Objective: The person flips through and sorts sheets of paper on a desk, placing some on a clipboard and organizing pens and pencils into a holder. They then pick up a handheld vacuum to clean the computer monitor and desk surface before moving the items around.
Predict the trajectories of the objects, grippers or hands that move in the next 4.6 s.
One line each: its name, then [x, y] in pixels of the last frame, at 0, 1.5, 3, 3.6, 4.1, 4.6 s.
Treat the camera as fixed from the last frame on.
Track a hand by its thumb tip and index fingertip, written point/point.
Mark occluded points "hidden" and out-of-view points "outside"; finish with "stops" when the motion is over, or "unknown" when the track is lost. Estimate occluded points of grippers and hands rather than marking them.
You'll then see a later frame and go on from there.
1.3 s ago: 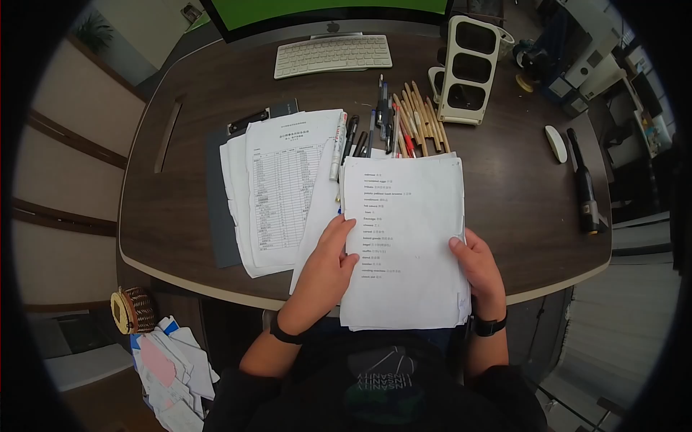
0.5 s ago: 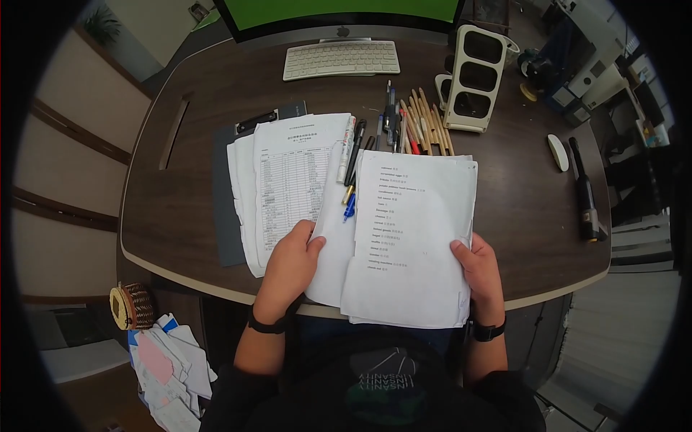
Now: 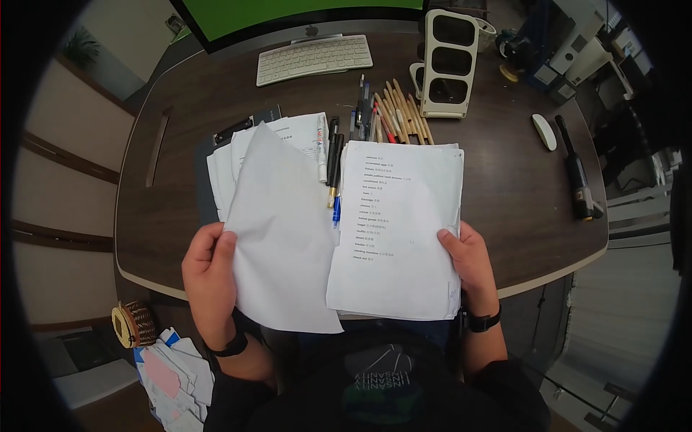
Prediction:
stack of white papers: [398, 230] [393, 236] [391, 234] [391, 234] [430, 235] [392, 236]
blank white sheet: [281, 232] [394, 240] [387, 235] [385, 236] [431, 233] hidden
sheet with printed table: [303, 140] [303, 140] [276, 196] [276, 198] [301, 185] [391, 235]
left hand: [227, 233]/[232, 229] [333, 246]/[327, 248] [252, 238]/[233, 225] [252, 218]/[248, 216] [244, 243]/[248, 228] [347, 264]/[344, 254]
right hand: [441, 230]/[433, 226] [459, 224]/[437, 222] [436, 229]/[427, 228] [437, 229]/[428, 225] [436, 229]/[427, 224] [432, 234]/[425, 227]

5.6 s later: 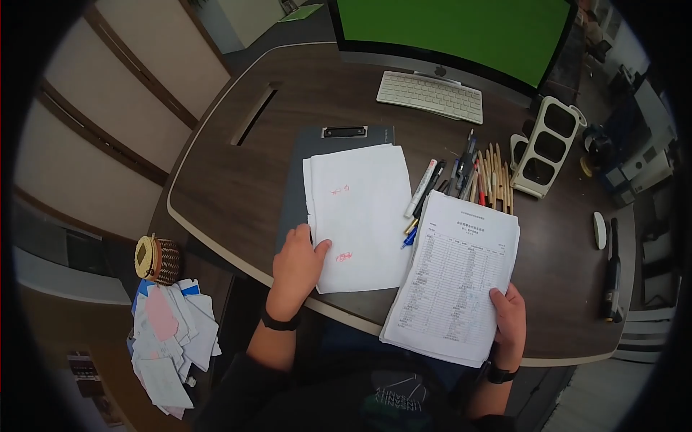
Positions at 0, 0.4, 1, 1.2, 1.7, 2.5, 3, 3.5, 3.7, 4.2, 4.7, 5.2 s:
stack of white papers: [454, 279] [454, 279] [454, 279] [481, 334] [457, 283] [456, 279] [453, 278] [452, 277] [463, 282] [453, 278] [461, 280] [497, 281]
sheet with printed table: [454, 279] [454, 279] [454, 279] [478, 339] hidden hidden hidden hidden hidden hidden hidden hidden
white sheet with red handwriting: [359, 218] [359, 214] [315, 161] [438, 244] [458, 281] [456, 279] [454, 278] [452, 276] [466, 283] hidden hidden hidden
sheet with blue SWOT diagram: hidden hidden [363, 206] [363, 206] [363, 206] [363, 206] [360, 208] [348, 176] [395, 206] [450, 276] [460, 285] [468, 284]
left hand: [324, 246]/[307, 232] [316, 236]/[307, 220] [263, 204]/[265, 199] [361, 259]/[365, 252] [403, 291]/[411, 263] [386, 277]/[389, 268] [314, 236]/[308, 230] [295, 219]/[299, 212] [353, 253]/[358, 240] [404, 294]/[396, 277] [425, 275]/[418, 245] [455, 282]/[466, 255]
right hand: [494, 289]/[486, 280] [494, 289]/[486, 280] [494, 289]/[486, 281] [493, 290]/[487, 283] [494, 288]/[486, 284] [496, 285]/[486, 284] [492, 286]/[485, 284] [486, 291]/[484, 283] [487, 290]/[484, 283] [492, 289]/[487, 283] [501, 305]/[503, 287] [516, 290]/[530, 270]

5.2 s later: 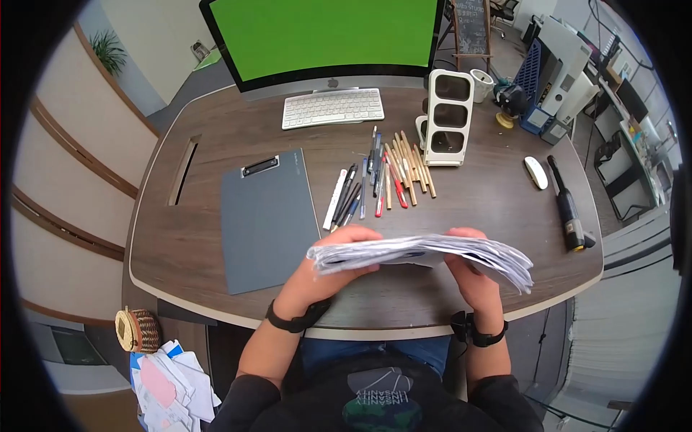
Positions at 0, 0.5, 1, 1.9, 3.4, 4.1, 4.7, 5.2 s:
stack of white papers: [419, 254] [408, 250] [379, 257] [336, 268] [294, 257] [290, 252] [279, 246] [263, 221]
sheet with blue SWOT diagram: [396, 267] [402, 263] [375, 259] [331, 270] [290, 256] [287, 251] [277, 246] [262, 221]
dark grey clipboard: [268, 221] [268, 221] [260, 221] [247, 243] [243, 274] [282, 188] [293, 241] [277, 218]
left hand: [375, 268]/[376, 241] [360, 259]/[363, 238] [260, 271]/[255, 249] [257, 261]/[256, 246] [256, 187]/[260, 186] [260, 192]/[264, 187] [317, 321]/[323, 279] [351, 257]/[352, 236]
right hand: [446, 257]/[452, 234] [447, 264]/[448, 248] [410, 250]/[404, 247] [358, 250]/[355, 254] [305, 220]/[308, 223] [296, 216]/[298, 217] [408, 202]/[417, 198] [440, 194]/[445, 197]

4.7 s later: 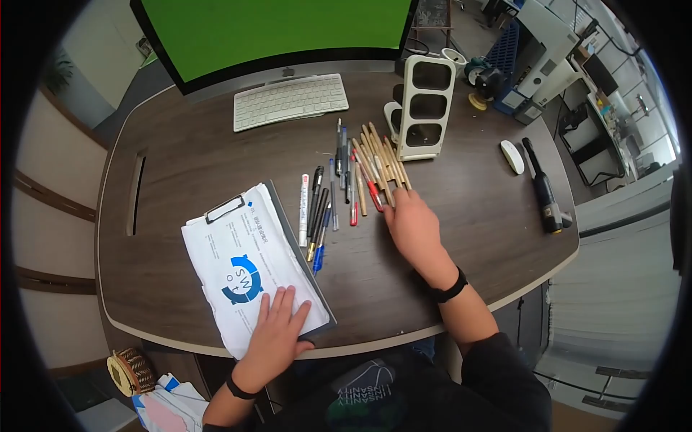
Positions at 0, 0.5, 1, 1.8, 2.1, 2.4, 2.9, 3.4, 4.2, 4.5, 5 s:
stack of white papers: [251, 270] [228, 245] stops
sheet with blue SWOT diagram: [250, 271] [227, 245] stops
dark grey clipboard: [265, 264] [241, 240] stops
wooden pencil: [399, 165] [406, 169] [423, 145] [403, 143] stops
wooden pencil: hidden hidden [413, 161] [413, 161] [413, 161] [402, 162] [433, 141] [412, 135] stops
wooden pencil: hidden hidden hidden hidden hidden [386, 164] [386, 164] [386, 164] [412, 174] [431, 147] [418, 149]
left hand: [309, 347]/[307, 306] [336, 285]/[333, 262] [449, 244]/[450, 247] [447, 257]/[446, 263] [442, 295]/[439, 301] stops
right hand: [387, 208]/[396, 203] [422, 198]/[427, 199] [431, 153]/[438, 158] [430, 145]/[435, 136] [406, 190]/[418, 193] [398, 199]/[410, 197] [437, 171]/[446, 171] [414, 159]/[416, 151] [431, 192]/[439, 192] [446, 168]/[454, 170] [435, 167]/[442, 169]

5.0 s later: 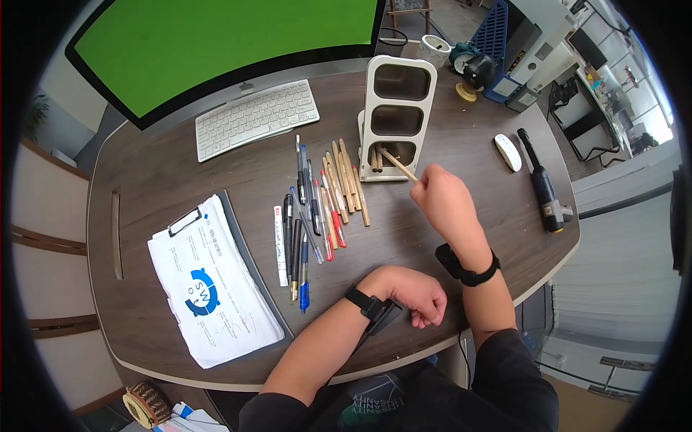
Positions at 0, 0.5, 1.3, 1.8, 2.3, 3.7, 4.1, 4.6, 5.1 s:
wooden pencil: [400, 166] [388, 159] [388, 159] [388, 159] [388, 159] [388, 159] hidden hidden hidden
wooden pencil: [361, 198] [361, 198] [423, 189] [393, 155] [394, 154] [397, 158] hidden hidden hidden
wooden pencil: hidden hidden [352, 181] [352, 181] [352, 181] [363, 184] [391, 172] [403, 157] [403, 157]
left hand: [436, 322]/[433, 324] [436, 321]/[434, 324] [414, 313]/[412, 317] stops
right hand: [421, 185]/[430, 185] [391, 185]/[392, 177] [438, 221]/[446, 222] [391, 178]/[391, 164] [399, 176]/[397, 164] [379, 211]/[388, 205] [413, 199]/[423, 202] [416, 178]/[419, 168] [360, 215]/[358, 192]

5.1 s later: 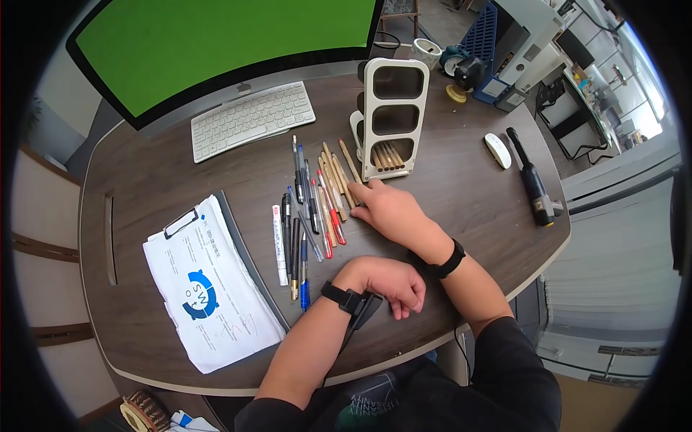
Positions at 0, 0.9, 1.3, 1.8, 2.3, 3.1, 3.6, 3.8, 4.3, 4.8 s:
wooden pencil: [345, 181] [426, 169] [404, 154] [404, 154] hidden hidden hidden hidden hidden hidden
wooden pencil: [338, 185] [338, 185] [338, 185] [385, 191] [408, 154] [404, 153] [404, 153] hidden hidden hidden
wooden pencil: [350, 162] [350, 162] [350, 162] [350, 162] [350, 162] [374, 174] [398, 170] [392, 163] [382, 156] [382, 156]
wooden pencil: hidden hidden hidden hidden [332, 168] [332, 168] [332, 168] [332, 168] [335, 177] [401, 167]
right hand: [358, 212]/[356, 190] [444, 187]/[453, 185] [393, 197]/[406, 197] [398, 211]/[411, 212] [412, 161]/[427, 164] [400, 195]/[411, 198] [425, 192]/[438, 198] [403, 178]/[417, 183] [336, 214]/[355, 213] [412, 190]/[425, 192]

